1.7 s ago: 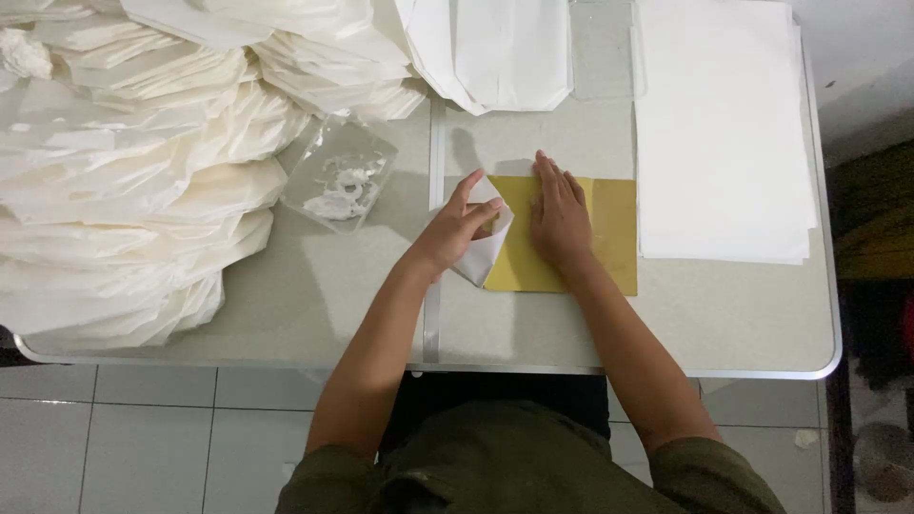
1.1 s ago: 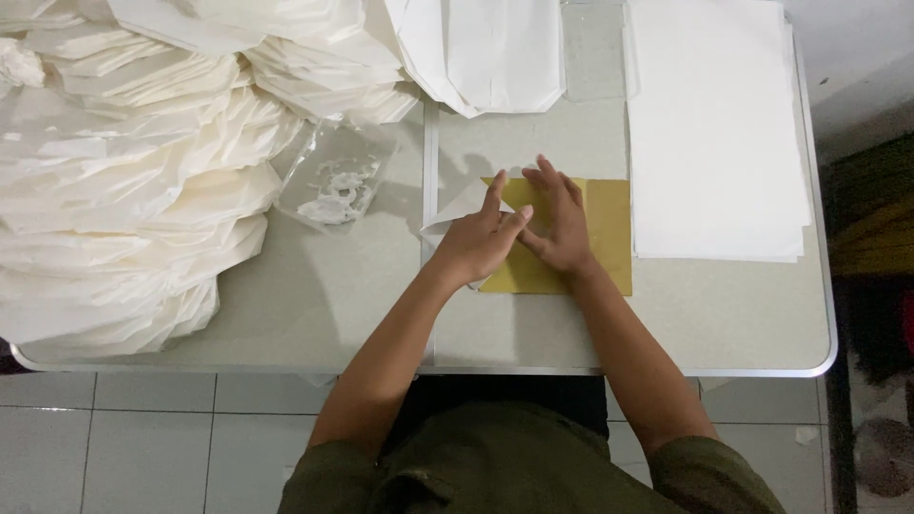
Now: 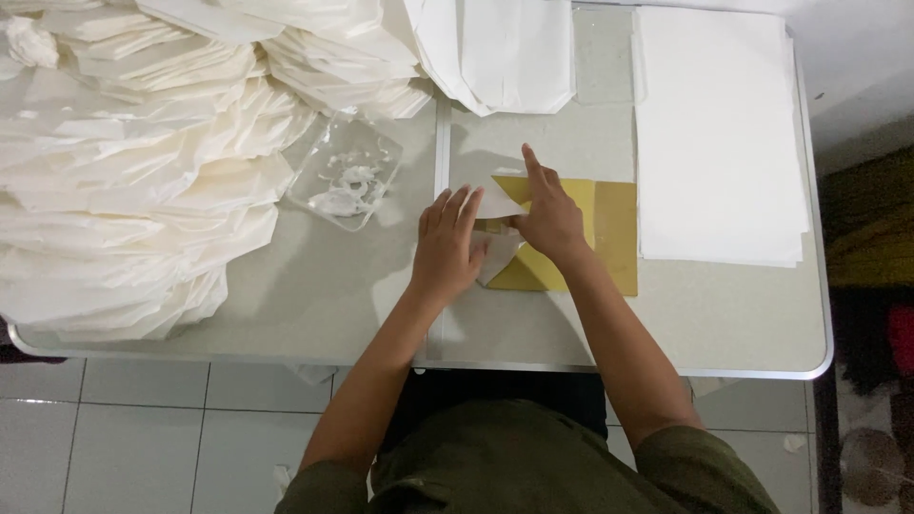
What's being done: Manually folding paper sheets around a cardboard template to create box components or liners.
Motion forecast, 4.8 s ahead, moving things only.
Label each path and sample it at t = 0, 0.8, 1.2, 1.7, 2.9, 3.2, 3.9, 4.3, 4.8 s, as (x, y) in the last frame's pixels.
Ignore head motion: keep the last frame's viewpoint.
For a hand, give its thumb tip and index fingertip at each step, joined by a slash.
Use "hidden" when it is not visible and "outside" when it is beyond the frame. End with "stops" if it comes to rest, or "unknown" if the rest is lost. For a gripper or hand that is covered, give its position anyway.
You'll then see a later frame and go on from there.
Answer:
left hand: (482, 240)/(481, 191) (496, 236)/(501, 202) stops
right hand: (507, 222)/(523, 148) (508, 227)/(525, 157) (521, 226)/(525, 179) (508, 235)/(515, 183) (530, 235)/(529, 195) (534, 235)/(528, 198) (544, 232)/(536, 190) (530, 221)/(539, 182) (535, 221)/(552, 184)

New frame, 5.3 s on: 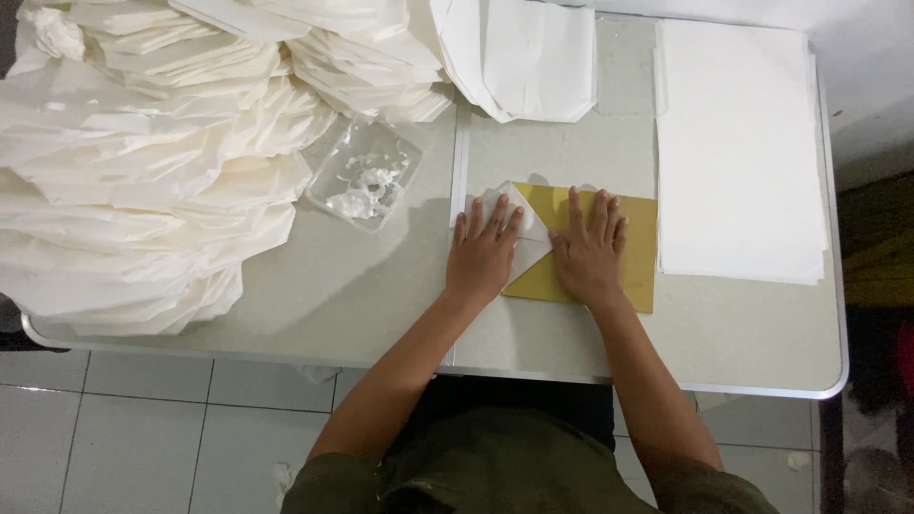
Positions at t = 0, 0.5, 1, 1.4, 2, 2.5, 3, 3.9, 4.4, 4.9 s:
left hand: (511, 243)/(522, 212) (523, 245)/(528, 209) (541, 245)/(537, 209) (541, 247)/(535, 208) (538, 248)/(522, 197) (520, 266)/(492, 208) (465, 251)/(467, 231) (454, 241)/(453, 242) (524, 246)/(522, 203) (530, 267)/(511, 216)
right hand: (550, 229)/(572, 191) (546, 228)/(571, 192) (562, 239)/(574, 196) (545, 232)/(558, 188) (524, 200)/(555, 147) (523, 183)/(532, 138) (521, 182)/(529, 139) (522, 184)/(530, 147) stops

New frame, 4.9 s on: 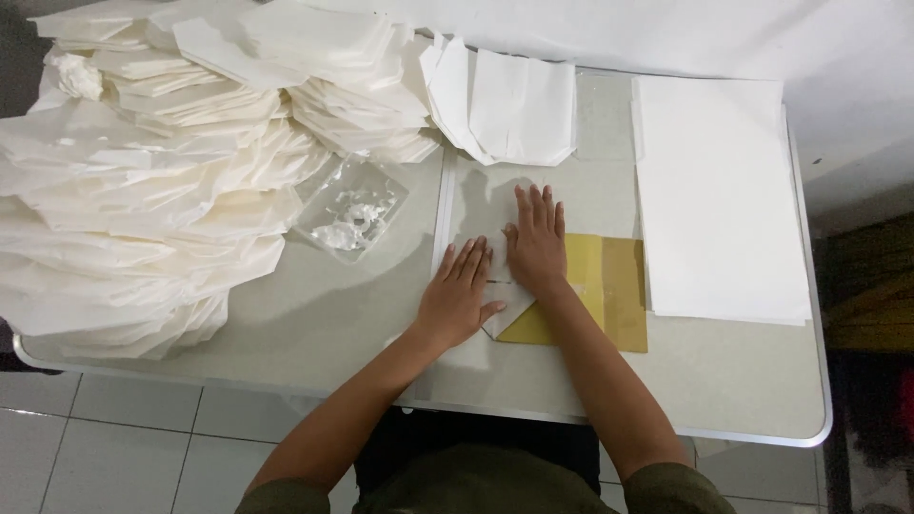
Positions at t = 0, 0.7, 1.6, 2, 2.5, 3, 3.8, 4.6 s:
white folded paper sheet: (500, 286) (498, 286) (501, 301) (514, 312) stops
yellow cardboard template: (573, 290) (573, 290) (551, 252) (524, 238) (509, 240) stops
left hand: (508, 301)/(491, 252) (461, 296)/(476, 263) (464, 300)/(484, 275) (474, 319)/(481, 297) (486, 293)/(482, 282) (494, 285)/(495, 267) stops
right hand: (510, 224)/(516, 190) (509, 225)/(511, 196) (520, 248)/(502, 231) (540, 312)/(558, 271) (543, 307)/(548, 278) (536, 300)/(520, 267) stops

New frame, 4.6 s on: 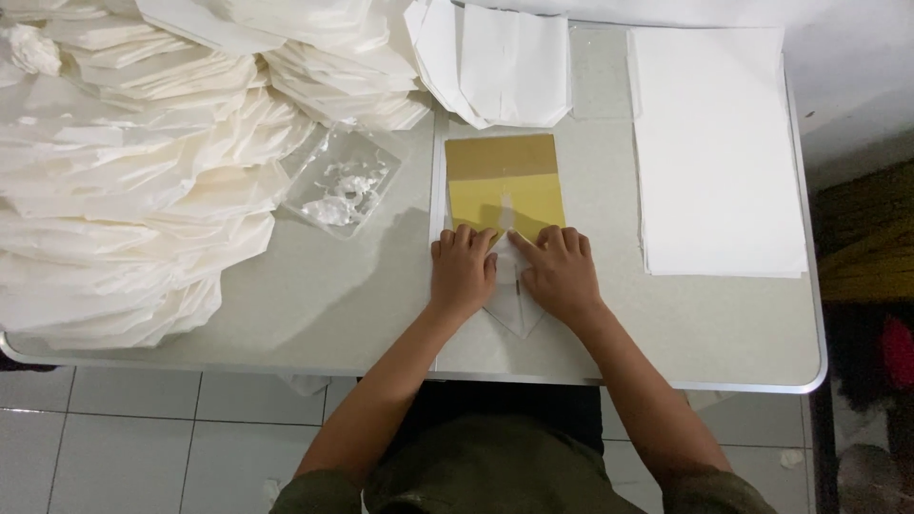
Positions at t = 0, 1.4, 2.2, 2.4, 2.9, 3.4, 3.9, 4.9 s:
left hand: (492, 256)/(493, 236) (490, 260)/(488, 260) (490, 259)/(492, 259) (491, 263)/(495, 260) (492, 266)/(497, 259) (496, 278)/(499, 273) (503, 278)/(500, 262) (500, 264)/(498, 250)
right hand: (536, 263)/(515, 236) (533, 267)/(527, 195) (534, 264)/(529, 216) (535, 265)/(524, 225) (528, 261)/(517, 238) (530, 275)/(515, 239) (517, 279)/(510, 240) (521, 301)/(507, 279)

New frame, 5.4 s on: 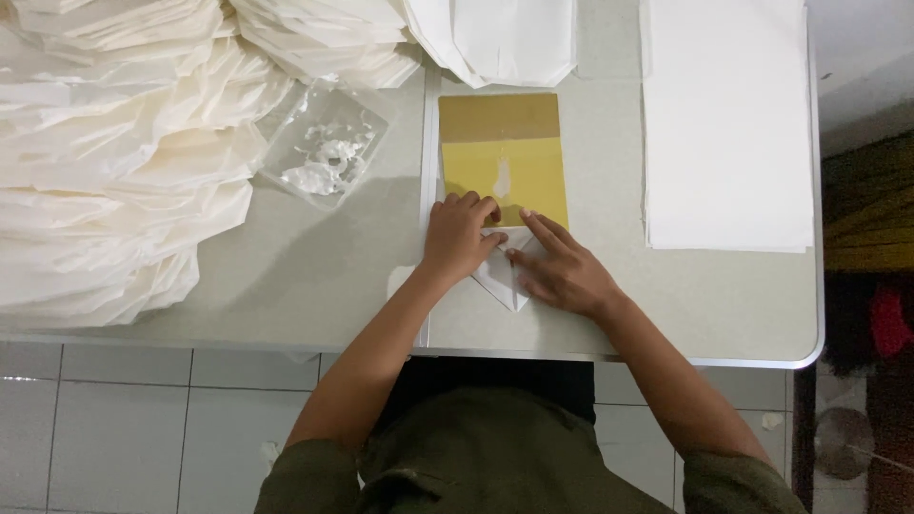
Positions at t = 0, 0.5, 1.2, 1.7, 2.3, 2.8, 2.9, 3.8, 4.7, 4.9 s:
white folded paper sheet: (510, 264) (510, 263) (509, 264) (512, 266) (511, 248) (504, 236) (503, 240) (498, 247) stops
left hand: (500, 237)/(494, 223) (502, 236)/(494, 223) (501, 237)/(493, 226) (502, 237)/(494, 235) (492, 288)/(485, 237) (487, 261)/(481, 256) (488, 264)/(481, 263) (494, 256)/(485, 254) stops
right hand: (520, 276)/(503, 255) (525, 276)/(504, 254) (526, 290)/(509, 255) (544, 289)/(537, 245) (533, 250)/(554, 220) (520, 266)/(554, 239) (519, 266)/(538, 234) (508, 260)/(509, 209) (506, 252)/(508, 187) (506, 252)/(503, 194)

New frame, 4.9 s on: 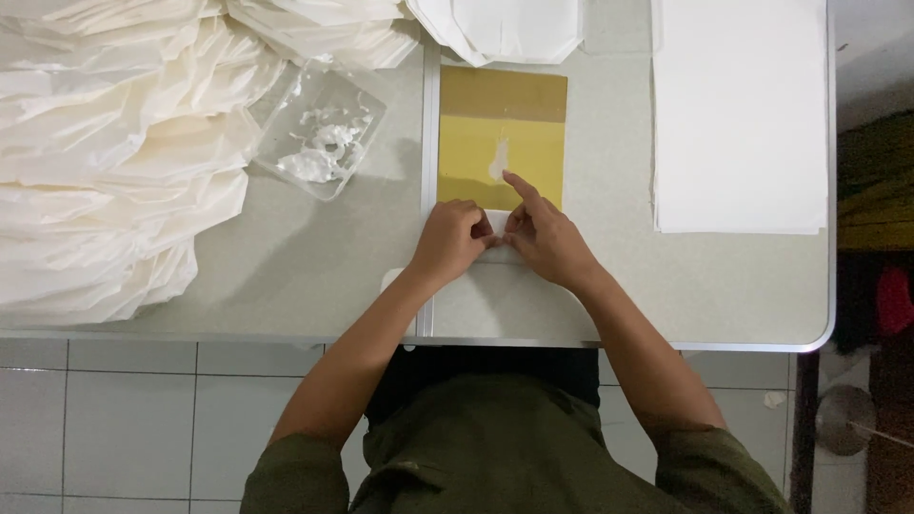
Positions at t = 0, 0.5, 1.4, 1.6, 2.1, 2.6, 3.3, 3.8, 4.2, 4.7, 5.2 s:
left hand: (501, 239)/(487, 239) (493, 234)/(483, 237) (484, 241)/(477, 209) (481, 242)/(476, 209) (472, 258)/(475, 209) (472, 259)/(474, 242) (484, 242)/(479, 221) (491, 240)/(477, 226) (477, 235)/(477, 223) (477, 238)/(473, 231) (479, 254)/(475, 245)
right hand: (510, 238)/(506, 178) (511, 235)/(505, 184) (510, 241)/(506, 170) (514, 244)/(507, 177) (530, 263)/(513, 197) (527, 263)/(516, 218) (506, 242)/(514, 187) (509, 240)/(513, 189) (519, 241)/(516, 192) (517, 242)/(514, 201) (522, 258)/(517, 210)

